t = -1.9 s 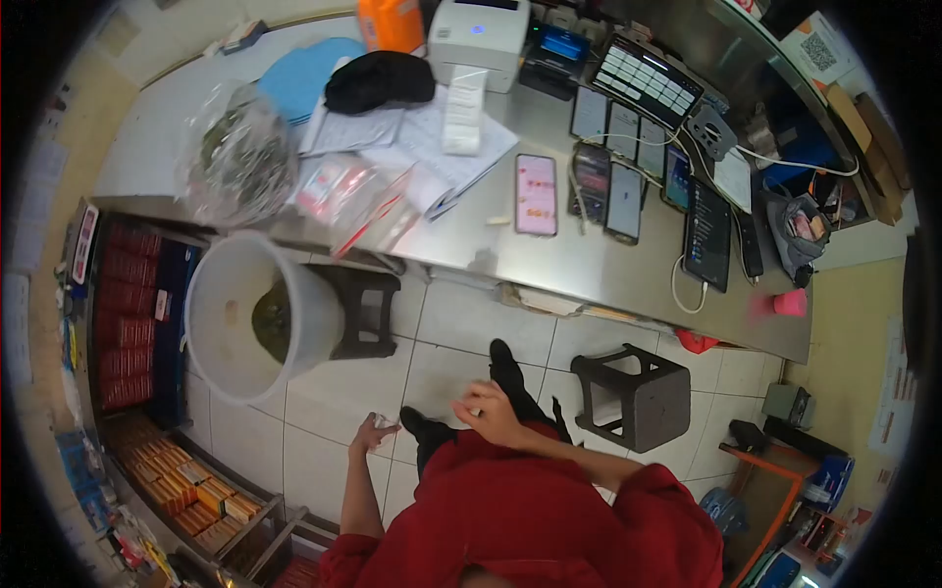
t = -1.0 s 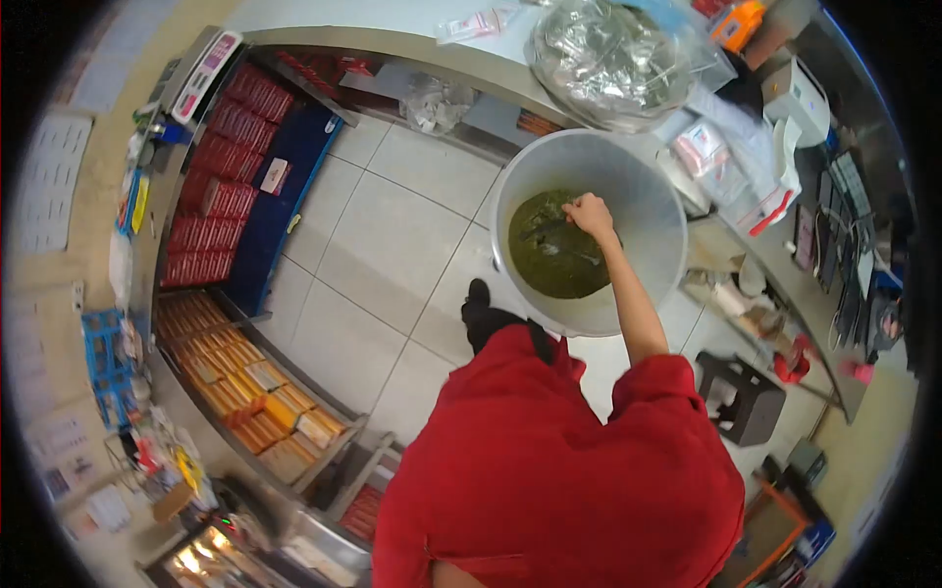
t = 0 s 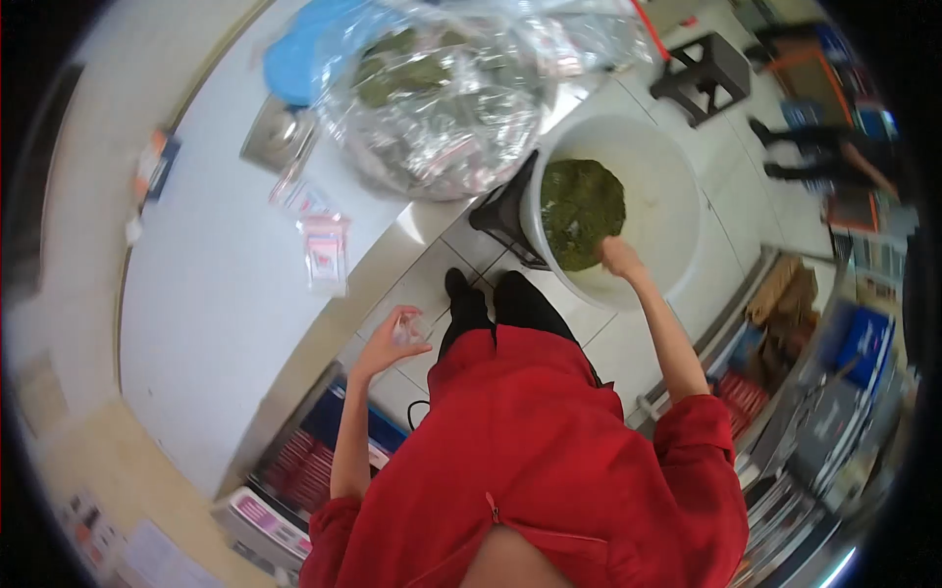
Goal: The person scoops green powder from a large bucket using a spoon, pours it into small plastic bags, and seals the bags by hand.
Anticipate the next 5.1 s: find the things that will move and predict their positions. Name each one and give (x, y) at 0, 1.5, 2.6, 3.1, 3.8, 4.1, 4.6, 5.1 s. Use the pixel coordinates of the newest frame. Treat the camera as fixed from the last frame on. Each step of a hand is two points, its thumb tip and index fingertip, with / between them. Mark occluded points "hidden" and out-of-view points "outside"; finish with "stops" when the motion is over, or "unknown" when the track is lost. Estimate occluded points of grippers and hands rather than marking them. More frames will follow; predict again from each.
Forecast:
black long-handled spoon: hidden (650, 232) (690, 231) (705, 224) (719, 236) (722, 200) (721, 206) (629, 200)
bunch of empty small zip bags: (405, 332) (583, 177) (614, 151) (602, 162) (621, 194) (590, 175) (555, 146) (592, 161)
small clear zip bag: (417, 325) (604, 182) (642, 164) (657, 191) (648, 211) (639, 173) (600, 138) hidden
left hand: (429, 349)/(417, 313) (608, 209)/(604, 160) (645, 181)/(645, 138) (642, 176)/(643, 174) (615, 197)/(637, 190) (613, 160)/(615, 153) (570, 121)/(574, 118) (611, 170)/(600, 136)
right hand: (610, 246)/(608, 241) (666, 261)/(654, 249) (676, 223)/(680, 202) (686, 206)/(690, 205) (674, 214)/(678, 212) (655, 177)/(666, 171) (657, 185)/(669, 181) (610, 196)/(612, 187)

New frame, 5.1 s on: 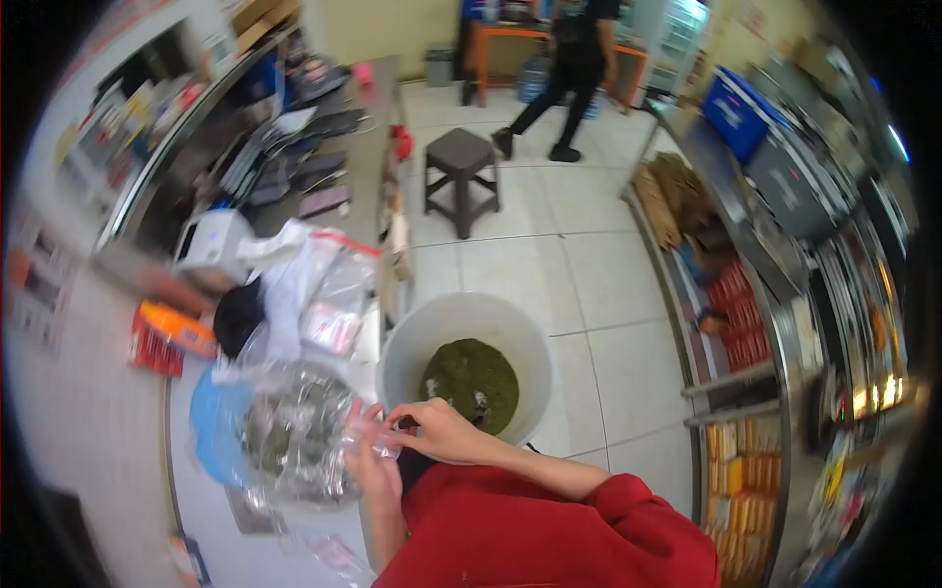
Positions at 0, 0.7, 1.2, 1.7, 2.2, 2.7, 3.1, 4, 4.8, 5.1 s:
black long-handled spoon: (405, 425) (427, 418) (446, 411) (467, 416) (449, 427) (468, 395) (450, 431) (435, 377) (460, 407) (482, 415)
bunch of empty small zip bags: (367, 431) (383, 422) (392, 416) (393, 430) (390, 430) (409, 400) (358, 418) (406, 489) (405, 486) (380, 472)
small clear zip bag: hidden (433, 375) (410, 377) (406, 378) (392, 378) (416, 373) (400, 431) (425, 487) (424, 480) (405, 465)
left hand: (377, 426)/(365, 403) (411, 401)/(402, 393) (415, 395)/(413, 389) (409, 413)/(405, 400) (405, 411)/(395, 400) (423, 398)/(412, 406) (382, 418)/(388, 419) (418, 511)/(442, 480) (429, 505)/(427, 465) (417, 486)/(404, 449)
right hand: (391, 439)/(393, 427) (449, 387)/(447, 371) (443, 407)/(432, 392) (421, 411)/(412, 396) (415, 410)/(403, 397) (445, 376)/(440, 373) (429, 429)/(415, 425) (446, 388)/(443, 386) (472, 414)/(469, 412) (489, 409)/(485, 412)

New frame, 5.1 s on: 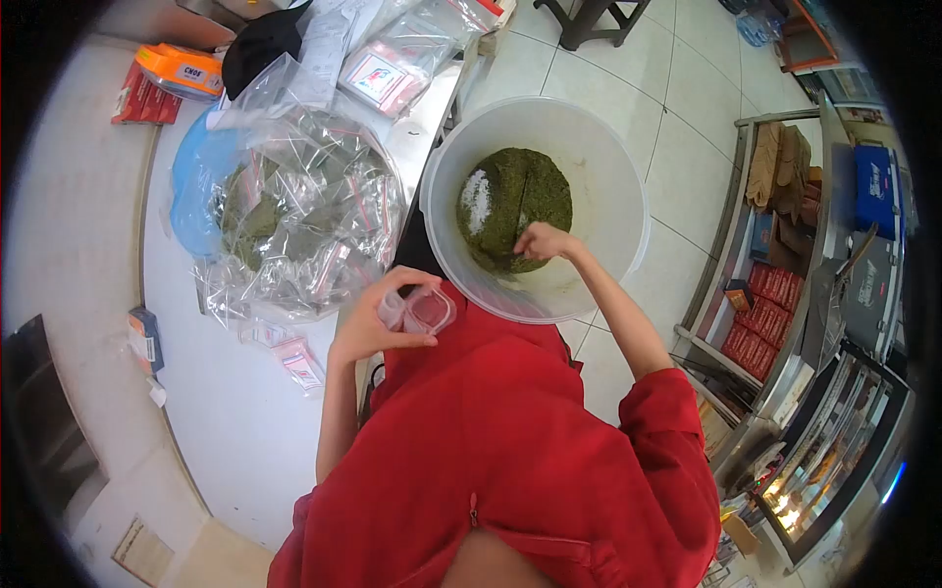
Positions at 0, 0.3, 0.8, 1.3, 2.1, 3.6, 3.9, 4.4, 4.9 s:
black long-handled spoon: (521, 251) (547, 228) (557, 197) (524, 252) (588, 216) (558, 255) (583, 259) (557, 275) (553, 292)
bunch of empty small zip bags: (391, 309) (382, 303) (389, 309) (393, 284) (494, 208) (430, 295) (189, 335) (424, 261) (458, 292)
small clear zip bag: (428, 309) (420, 301) (426, 305) (427, 275) (523, 192) (483, 292) (221, 268) hidden hidden
small clear zip bag: hidden hidden hidden hidden hidden hidden hidden (465, 266) (511, 219)
left hand: (434, 343)/(435, 286) (426, 332)/(419, 276) (434, 339)/(426, 282) (442, 305)/(423, 251) (542, 214)/(509, 173) (460, 285)/(461, 275) (225, 292)/(194, 278) (450, 257)/(449, 227) (500, 280)/(498, 259)
right hand: (533, 250)/(525, 249) (551, 236)/(548, 229) (548, 216)/(550, 210) (550, 253)/(537, 250) (614, 280)/(614, 258) (503, 271)/(504, 265) (533, 231)/(534, 227) (483, 271)/(483, 251) (496, 278)/(510, 263)

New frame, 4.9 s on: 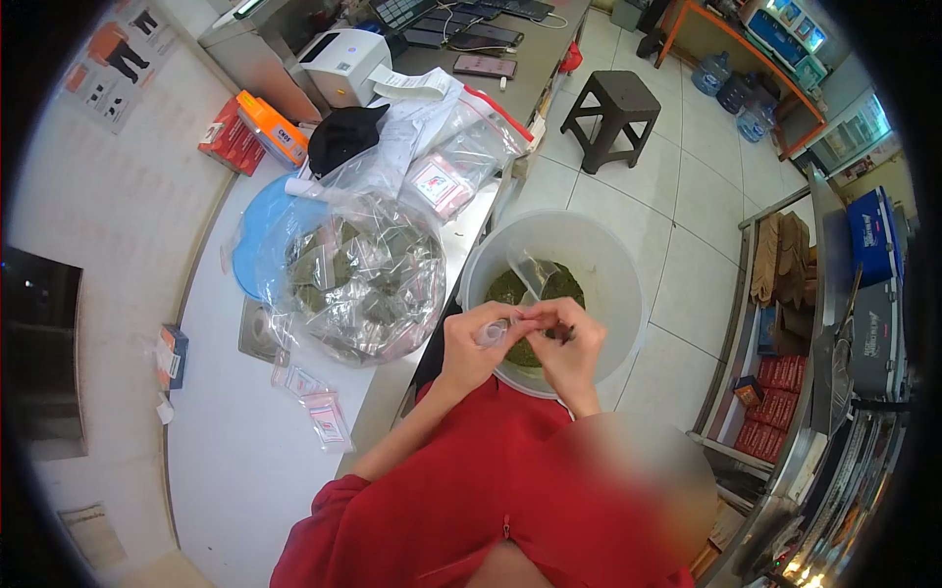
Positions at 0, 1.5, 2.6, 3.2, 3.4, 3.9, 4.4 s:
black long-handled spoon: (561, 332) (544, 332) (557, 391) (544, 363) (541, 357) (536, 346) (579, 311)
bunch of empty small zip bags: (492, 332) (498, 292) (434, 282) (467, 407) (456, 403) (414, 352) (508, 305)
small clear zip bag: (533, 279) (524, 285) (465, 294) (483, 411) (477, 406) (439, 358) (527, 301)
left hand: (523, 324)/(522, 310) (516, 288)/(515, 293) (477, 299)/(467, 282) (480, 429)/(506, 413) (475, 424)/(494, 397) (443, 370)/(439, 324) (537, 319)/(521, 286)
right hand: (520, 322)/(531, 309) (546, 311)/(558, 299) (561, 378)/(550, 352) (551, 373)/(551, 370) (555, 331)/(556, 328) (555, 346)/(547, 345) (600, 342)/(593, 328)

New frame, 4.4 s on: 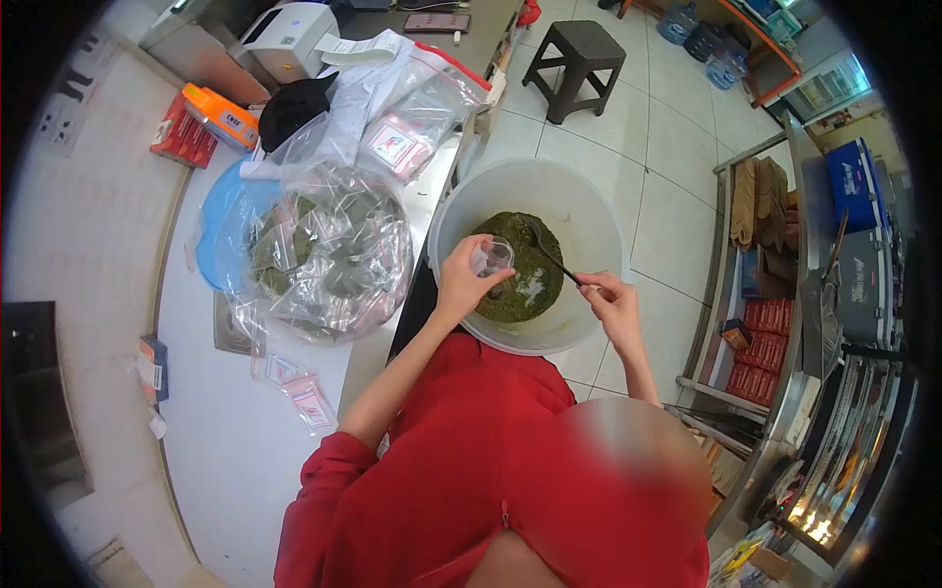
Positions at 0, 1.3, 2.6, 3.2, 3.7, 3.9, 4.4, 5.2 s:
black long-handled spoon: (556, 262) (577, 244) (538, 292) (545, 255) (518, 276) (556, 276) (508, 305) (518, 294)
bunch of empty small zip bags: (480, 262) (461, 252) (456, 283) (272, 288) (428, 266) (398, 268) (428, 303) (448, 282)
small clear zip bag: (499, 256) (513, 255) (496, 288) (297, 254) hidden hidden hidden hidden
small clear zip bag: hidden hidden hidden hidden (462, 270) (477, 249) (444, 254) (458, 258)
left hand: (512, 273)/(492, 240) (488, 244)/(488, 237) (485, 280)/(481, 269) (294, 272)/(263, 237) (454, 258)/(442, 249) (438, 256)/(424, 253) (448, 278)/(441, 273) (478, 277)/(470, 270)
right hand: (581, 292)/(573, 278) (537, 242)/(537, 240) (501, 283)/(503, 277) (527, 248)/(512, 230) (476, 274)/(476, 254) (510, 259)/(513, 236) (468, 292)/(470, 280) (478, 273)/(479, 253)

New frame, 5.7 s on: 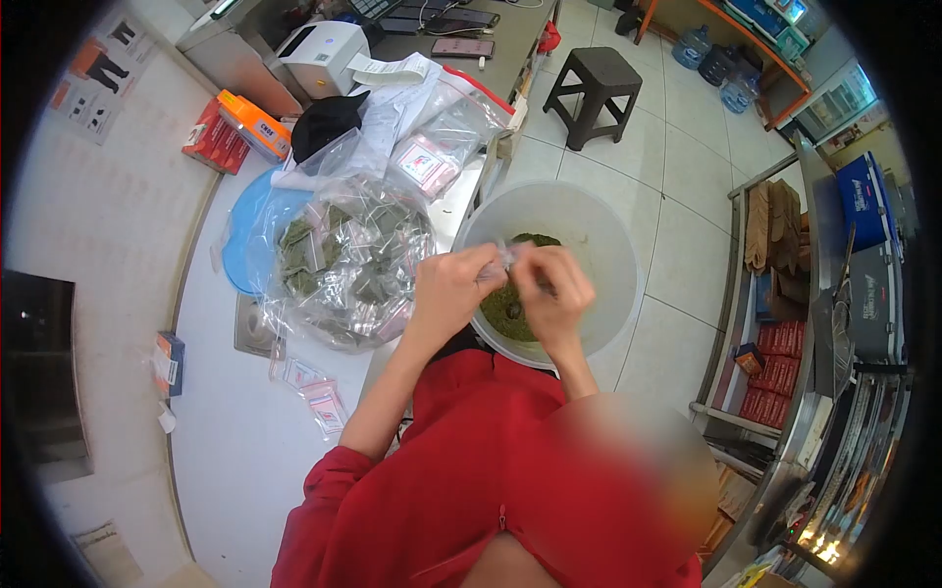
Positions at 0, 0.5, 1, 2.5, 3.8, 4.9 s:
black long-handled spoon: (548, 287) (564, 312) (570, 301) (578, 268) (587, 283) (584, 272)
bunch of empty small zip bags: (487, 272) (460, 277) (459, 319) (506, 262) (477, 268) (302, 268)
small clear zip bag: (506, 254) (513, 282) (478, 327) (525, 258) (528, 272) (343, 241)
left hand: (504, 270)/(493, 267) (472, 256)/(486, 272) (465, 358)/(477, 326) (542, 272)/(518, 242) (505, 263)/(504, 256) (334, 248)/(319, 232)
right hand: (513, 260)/(519, 254) (532, 282)/(534, 263) (530, 345)/(507, 321) (606, 304)/(599, 280) (555, 267)/(553, 264) (550, 268)/(557, 268)

